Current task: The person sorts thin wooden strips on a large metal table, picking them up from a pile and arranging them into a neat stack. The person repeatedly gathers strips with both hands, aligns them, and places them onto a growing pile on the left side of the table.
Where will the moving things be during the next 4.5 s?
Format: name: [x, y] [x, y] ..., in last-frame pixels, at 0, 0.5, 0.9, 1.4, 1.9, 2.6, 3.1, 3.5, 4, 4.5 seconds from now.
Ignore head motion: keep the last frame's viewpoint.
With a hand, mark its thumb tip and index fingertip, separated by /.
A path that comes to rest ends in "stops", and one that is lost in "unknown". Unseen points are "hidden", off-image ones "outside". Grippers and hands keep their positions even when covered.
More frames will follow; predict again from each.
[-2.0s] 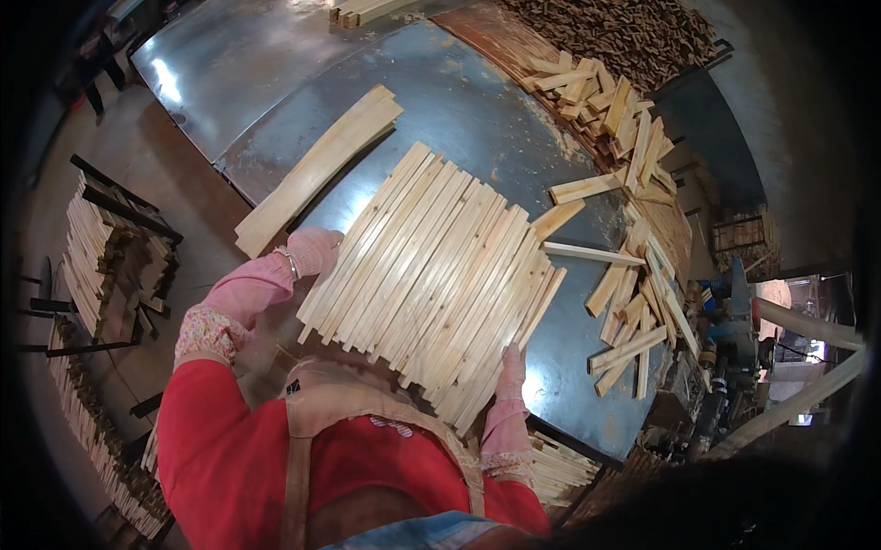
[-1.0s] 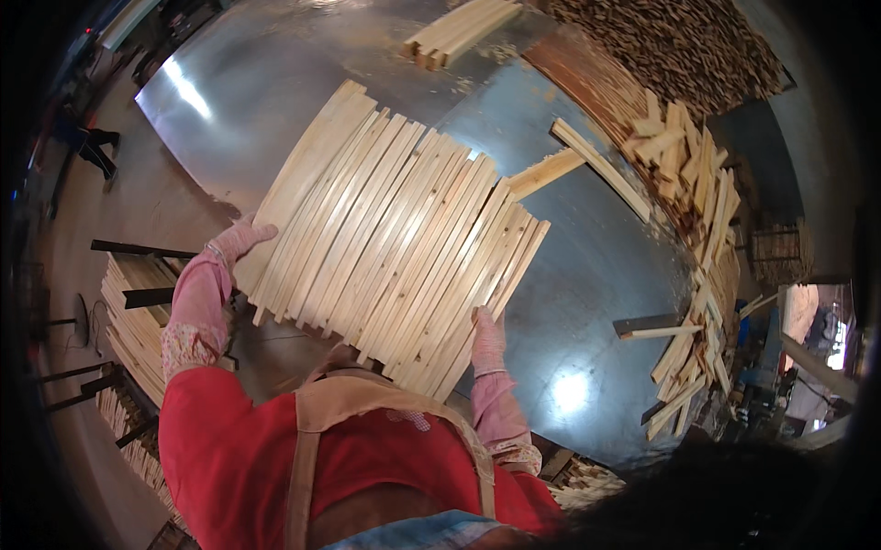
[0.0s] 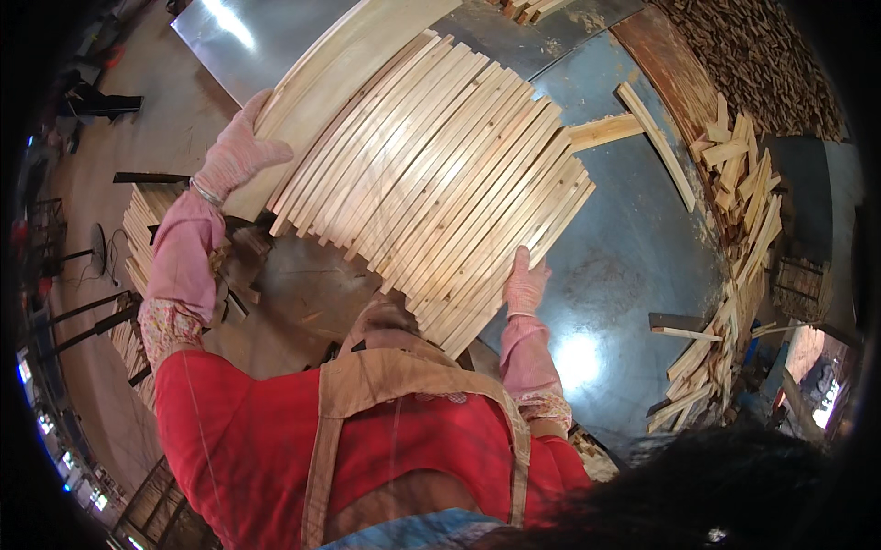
wide row of wooden strips: [438, 192] [466, 205] [471, 203] [496, 213] [485, 195] [479, 183] [494, 175] [477, 188] [477, 188] [475, 211]
small bundle of wooden strips: [324, 89] [369, 116] [381, 121] stops
pale wooden strip: [658, 142] [658, 142] [658, 142] [658, 142] [658, 142] [562, 219] [550, 197] [535, 204] [535, 204] hidden
pale wooden strip: hidden hidden hidden hidden hidden [715, 275] [724, 293] [680, 284] [634, 276] [586, 258]
pale wooden strip: [686, 333] [686, 333] [686, 333] [686, 333] [686, 333] [686, 333] [686, 333] [685, 327] [606, 266] [569, 233]
left hand: [290, 153]/[275, 96] [363, 201]/[333, 146] [431, 232]/[420, 193] [412, 224]/[408, 190] [513, 291]/[520, 258] [491, 277]/[484, 230] [512, 270]/[523, 228] [614, 287]/[602, 273] [538, 300]/[537, 284] [505, 330]/[518, 310]
right hand: [521, 248]/[543, 254] [538, 236]/[558, 220] [527, 85]/[535, 73] [586, 91]/[587, 81] [594, 144]/[584, 124] [551, 242]/[559, 225] [679, 277]/[691, 288] [657, 309]/[672, 319] [570, 295]/[595, 280] [517, 291]/[522, 269]

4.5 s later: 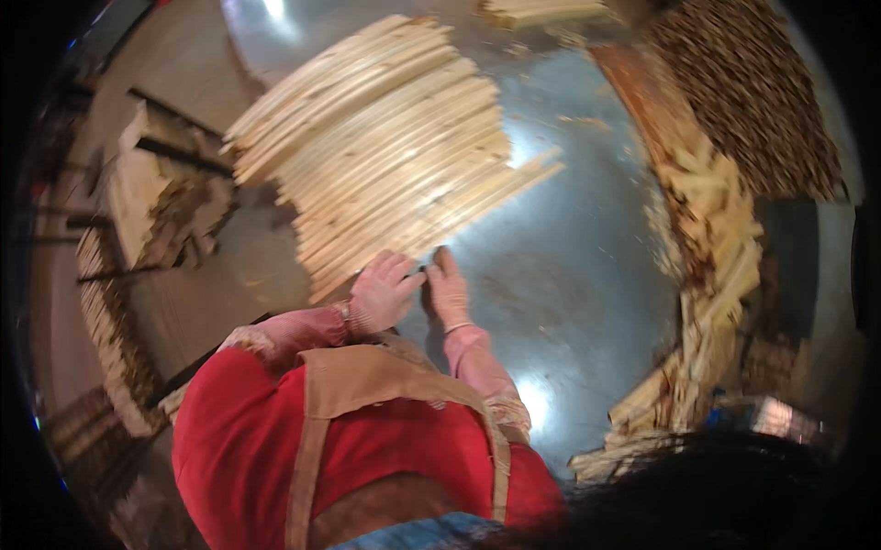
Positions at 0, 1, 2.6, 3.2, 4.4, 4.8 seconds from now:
wide row of wooden strips: [392, 172] [384, 153] stops
pale wooden strip: hidden hidden [588, 330] [524, 287] [459, 224] hidden
pale wooden strip: hidden hidden [596, 349] [556, 346] [541, 317] [519, 250]
pale wooden strip: hidden hidden [669, 363] [648, 348] stops
left hand: [404, 300]/[418, 277] [658, 337]/[658, 323] [588, 358]/[579, 342] [527, 302]/[511, 280] [515, 317]/[503, 292] [461, 283]/[441, 260]
right hand: [429, 268]/[442, 250] [656, 427]/[652, 428] [625, 362]/[635, 352] [542, 408]/[566, 405] [521, 371]/[530, 356] [626, 367]/[645, 356]

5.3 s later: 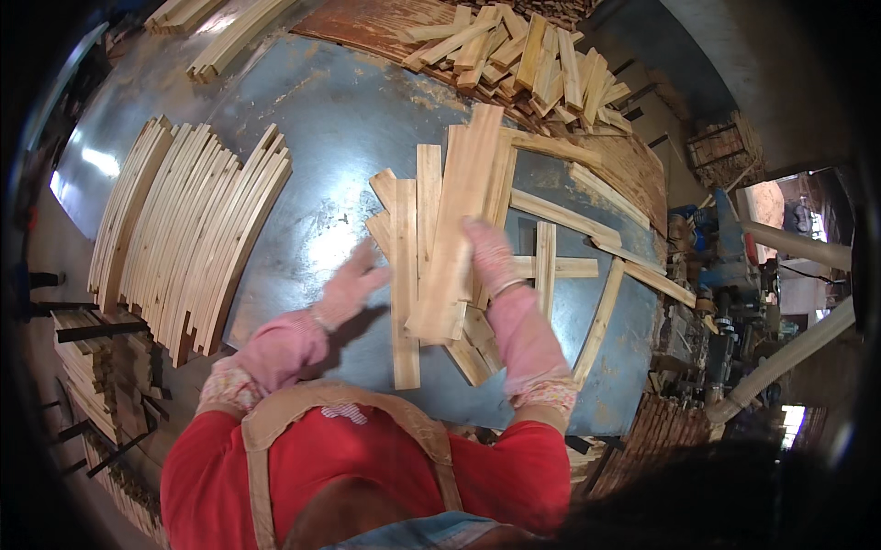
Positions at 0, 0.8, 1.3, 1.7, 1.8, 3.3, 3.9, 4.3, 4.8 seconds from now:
pale wooden strip: [461, 220] [255, 252] hidden hidden hidden hidden hidden hidden hidden
pale wooden strip: [449, 186] [338, 259] [256, 252] hidden hidden hidden hidden hidden hidden
pale wooden strip: [428, 206] [428, 222] [407, 232] [338, 226] [290, 223] [283, 215] hidden hidden hidden
pale wooden strip: hidden [431, 238] [431, 238] [452, 237] [460, 242] [282, 229] hidden hidden hidden
pale wooden strip: hidden [484, 209] [484, 209] [484, 209] [484, 209] [483, 223] [288, 244] hidden hidden
brown-streaked wooden strip: hidden hidden hidden hidden hidden [467, 256] [478, 245] [349, 259] [316, 250]
pale wooden strip: [405, 282] [405, 282] [405, 282] [405, 282] [405, 282] [405, 282] [405, 282] [387, 270] [379, 263]
left hand: [383, 271]/[372, 251] [325, 296]/[328, 296] [314, 287]/[312, 269] [290, 306]/[285, 287] [252, 309]/[249, 282] [291, 296]/[278, 262] [269, 311]/[263, 283] [356, 300]/[349, 290] [298, 289]/[304, 279]
right hand: [467, 231]/[468, 226] [412, 290]/[438, 263] [393, 297]/[393, 290] [457, 317]/[491, 296] [459, 322]/[495, 302] [476, 275]/[488, 269] [460, 320]/[479, 306] [393, 329]/[409, 310] [386, 331]/[408, 300]

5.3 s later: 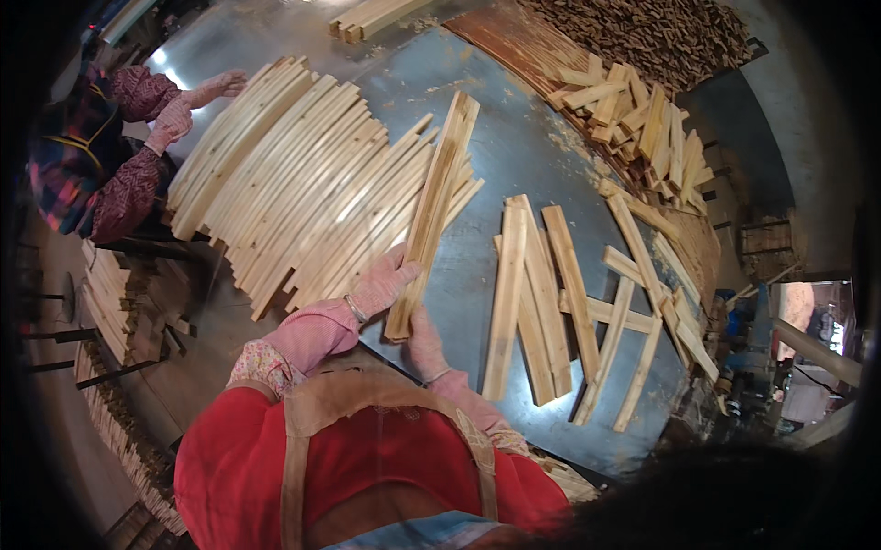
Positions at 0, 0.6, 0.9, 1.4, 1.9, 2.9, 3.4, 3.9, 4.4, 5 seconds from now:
brown-streaked wooden strip: [434, 213] [417, 252] hidden hidden hidden hidden hidden hidden hidden hidden
pale wooden strip: [505, 302] [504, 297] [493, 276] [441, 234] hidden hidden hidden hidden hidden hidden
pale wooden strip: [544, 296] [544, 296] [544, 296] [530, 275] [460, 249] hidden hidden hidden hidden hidden
tan wooden strip: [571, 289] [571, 289] [571, 289] [571, 289] [565, 272] [434, 255] hidden hidden hidden hidden
tan wooden strip: [530, 337] [530, 337] [530, 337] [530, 337] [530, 337] [494, 312] [429, 272] hidden hidden hidden
brown-streaked wooden strip: hidden hidden hidden hidden [544, 312] [544, 312] [544, 312] [504, 303] [471, 267] hidden
pale wooden strip: [606, 351] [606, 351] [606, 351] [606, 351] [606, 351] [606, 351] [606, 351] [606, 351] [593, 343] [455, 263]
pale wooden strip: [608, 313] [608, 313] [608, 313] [608, 313] [608, 313] [608, 313] [608, 313] [608, 313] [608, 313] [581, 279]
left hand: [417, 268]/[418, 248] [420, 311]/[414, 292] [460, 312]/[451, 305] [399, 291]/[398, 260] [414, 306]/[406, 292] [396, 315]/[394, 290] [394, 315]/[392, 295] [474, 348]/[465, 339] [432, 330]/[425, 303] [398, 327]/[390, 298]
right hand: [419, 301]/[398, 306] [506, 325]/[531, 313] [454, 362]/[468, 348] [536, 348]/[557, 338] [566, 340]/[590, 319] [486, 347]/[507, 330] [486, 338]/[511, 321] [505, 359]/[508, 355] [582, 347]/[585, 340] [592, 307]/[600, 286]

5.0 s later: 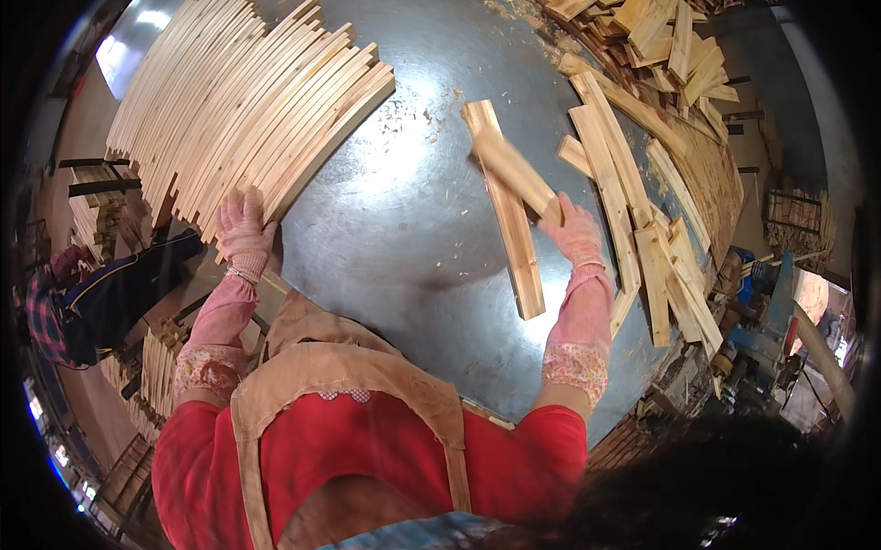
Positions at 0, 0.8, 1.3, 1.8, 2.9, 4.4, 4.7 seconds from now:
pale wooden strip: [520, 176] [331, 142] hidden hidden hidden hidden hidden
brown-streaked wooden strip: [505, 213] [498, 204] [378, 159] [343, 155] hidden hidden hidden
pale wooden strip: [608, 195] [608, 195] [608, 195] [492, 187] [306, 293] hidden hidden
tan wooden strip: hidden hidden hidden hidden [465, 263] [329, 142] [286, 141]
pale wooden strip: hidden hidden hidden hidden [573, 318] [462, 215] [368, 188]
left hand: [278, 222]/[263, 189] [302, 216]/[297, 189] [321, 237]/[313, 215] [452, 233]/[453, 227] [214, 319]/[215, 311] [289, 222]/[309, 209] [263, 219]/[261, 217]
right hand: [545, 220]/[563, 194] [492, 240]/[500, 232] [551, 212]/[574, 202] [553, 179]/[562, 172] [521, 289]/[549, 281] [463, 183]/[483, 192] [364, 176]/[398, 176]

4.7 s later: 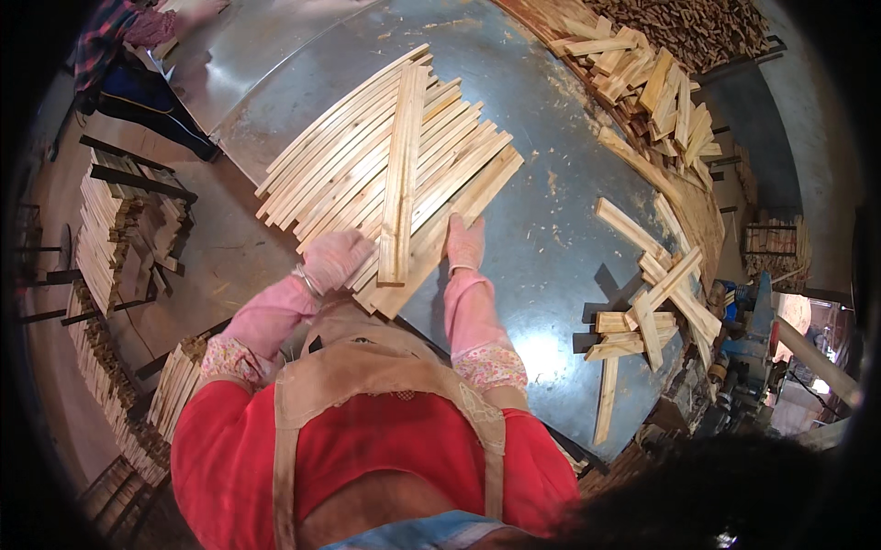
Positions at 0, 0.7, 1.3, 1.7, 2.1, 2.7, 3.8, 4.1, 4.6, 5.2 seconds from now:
tan wooden strip: [402, 172] [374, 192] [194, 399] [161, 406] [140, 391] hidden hidden hidden hidden hidden
batch of aligned wooden strips: [379, 172] [389, 167] [411, 158] [408, 147] [415, 173] [395, 172] [399, 57] [365, 153] [357, 147] [331, 136]
left hand: [373, 241]/[360, 241] [350, 193]/[370, 162] [188, 411]/[192, 415] [162, 391]/[170, 393] [170, 322]/[153, 326] [351, 124]/[344, 101] [317, 51]/[329, 38] [292, 135]/[302, 120] [273, 127]/[275, 115] [289, 166]/[272, 141]
right hand: [454, 215]/[475, 219] [435, 212]/[446, 204] [455, 202]/[475, 192] [438, 202]/[451, 211] [436, 222]/[449, 224] [466, 180]/[489, 195] [440, 134]/[490, 108] [392, 221]/[414, 197] [356, 218]/[379, 212] [443, 206]/[449, 196]

